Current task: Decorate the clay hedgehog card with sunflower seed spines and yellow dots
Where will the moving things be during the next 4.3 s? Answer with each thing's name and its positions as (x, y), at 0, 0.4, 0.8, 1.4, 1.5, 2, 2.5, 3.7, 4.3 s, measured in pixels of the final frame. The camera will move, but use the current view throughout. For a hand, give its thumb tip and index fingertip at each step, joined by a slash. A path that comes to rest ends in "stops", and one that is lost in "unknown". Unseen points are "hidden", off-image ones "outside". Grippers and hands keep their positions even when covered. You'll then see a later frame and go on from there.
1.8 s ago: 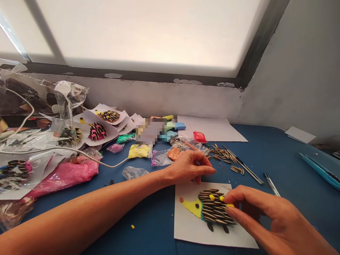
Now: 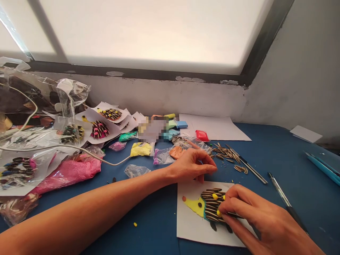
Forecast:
yellow clay ball: (219, 212) (219, 213) (219, 214) (226, 208) (225, 209) (227, 219) (227, 219) (225, 216) (219, 212)
right hand: (225, 214)/(222, 219) (224, 212)/(220, 215) (225, 213)/(220, 216) (232, 209)/(221, 204) (231, 209)/(221, 207) (231, 207)/(221, 206) (239, 210)/(235, 208) (230, 214)/(227, 219) (226, 215)/(219, 214)

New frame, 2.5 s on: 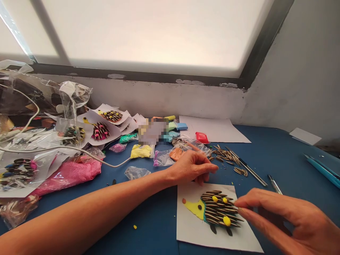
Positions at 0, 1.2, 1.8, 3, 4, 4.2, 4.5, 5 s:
yellow clay ball: (227, 221) (225, 218) (219, 214) stops
left hand: (221, 168)/(212, 175) (220, 169)/(211, 175) (220, 169)/(211, 175) (219, 169)/(211, 175) (219, 168)/(214, 175) (216, 168)/(219, 171) (217, 168)/(220, 172) (224, 172)/(213, 171)
right hand: (238, 212)/(234, 211) (229, 216)/(227, 221) (225, 217)/(219, 216) (226, 212)/(215, 210) (239, 194)/(232, 192) (236, 201)/(222, 198) (241, 204)/(226, 203) (240, 203)/(228, 196)

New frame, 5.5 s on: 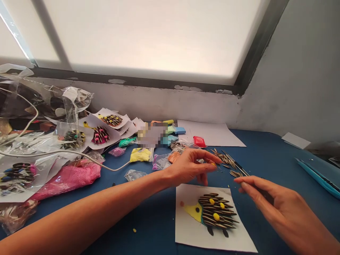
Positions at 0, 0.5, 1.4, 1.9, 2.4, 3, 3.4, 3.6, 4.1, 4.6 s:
yellow clay ball: (213, 165) (220, 173) (236, 192) (235, 205) (233, 219) (227, 218) (226, 217) stops
left hand: (221, 168)/(221, 165) (229, 158)/(211, 174) (246, 182)/(237, 207) (199, 174)/(214, 173) (198, 185)/(210, 185) stops
right hand: (239, 184)/(238, 188) (247, 173)/(262, 204) (229, 189)/(233, 187) (237, 208)/(237, 211) (234, 222)/(231, 223) (230, 222)/(222, 217) (231, 224)/(226, 224) (233, 223)/(226, 223) (234, 222)/(224, 217) (235, 223)/(226, 221)

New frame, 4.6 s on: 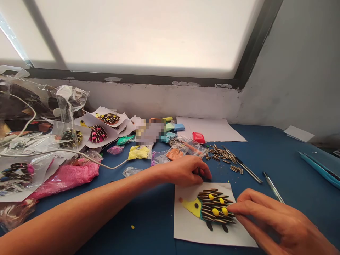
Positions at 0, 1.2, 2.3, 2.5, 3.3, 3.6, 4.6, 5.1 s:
white card with clay hedgehog: (210, 214) (216, 200) stops
yellow clay ball: (225, 211) (230, 199) stops
left hand: (199, 181)/(211, 181) (193, 171)/(196, 175) (195, 173)/(214, 175) stops
right hand: (235, 218)/(226, 216) (228, 173)/(235, 188) (235, 182)/(222, 184) (235, 184)/(222, 188) (234, 185)/(214, 182) (235, 187)/(215, 187) (252, 200)/(230, 195) (249, 199)/(230, 197)

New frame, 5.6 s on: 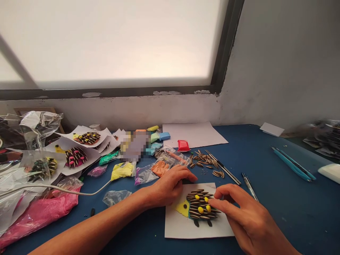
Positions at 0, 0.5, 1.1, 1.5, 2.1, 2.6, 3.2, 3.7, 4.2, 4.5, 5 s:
white card with clay hedgehog: (196, 210) (196, 210) (197, 208) (190, 213) (180, 213) stops
bag of orange clay: (160, 167) (160, 167) (167, 164) (171, 162) (166, 174) (172, 171) (167, 168) (174, 176) (186, 165) (203, 167) (198, 162)
small clear plastic bag: (180, 159) (180, 159) (182, 165) (182, 164) (183, 162) (188, 164) (198, 162) (194, 163) (197, 160) (202, 159) (195, 156)
left hand: (177, 184)/(196, 183) (178, 184)/(196, 183) (178, 160)/(186, 158) (168, 165)/(176, 152) (172, 156)/(174, 147) (178, 156)/(177, 145) (175, 151)/(173, 146) (189, 159)/(193, 147) (186, 157)/(187, 163) (177, 164)/(184, 166) (182, 168)/(190, 166)
right hand: (228, 203)/(211, 202) (217, 187)/(214, 193) (216, 186)/(213, 192) (208, 185)/(207, 194) (195, 171)/(201, 186) (190, 166)/(190, 160) (204, 161)/(205, 162) (187, 169)/(186, 177) (197, 164)/(197, 173) (212, 165)/(213, 171) (208, 160)/(205, 168)

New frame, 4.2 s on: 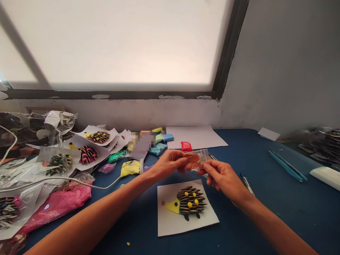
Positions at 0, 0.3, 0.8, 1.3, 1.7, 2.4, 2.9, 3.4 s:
white card with clay hedgehog: (185, 207) (185, 207) (185, 207) (185, 207) (186, 206) (187, 202) (189, 193) (196, 174)
bag of orange clay: (192, 162) (207, 165) (203, 161) (196, 169) (190, 171) (190, 171) (190, 171) hidden
small clear plastic bag: (201, 159) (205, 159) (199, 155) (186, 158) (185, 158) (185, 158) (185, 158) hidden
left hand: (192, 156)/(192, 162) (182, 162)/(188, 165) (187, 167)/(194, 165) (179, 160)/(182, 164) (177, 179)/(175, 183) (173, 180)/(175, 184) (177, 174)/(181, 175) (182, 148)/(183, 152)
right hand: (201, 163)/(201, 171) (214, 165)/(215, 170) (210, 160)/(208, 166) (205, 167)/(202, 165) (205, 170)/(200, 163) (201, 180)/(204, 186) (197, 180)/(206, 185) (206, 166)/(207, 171)

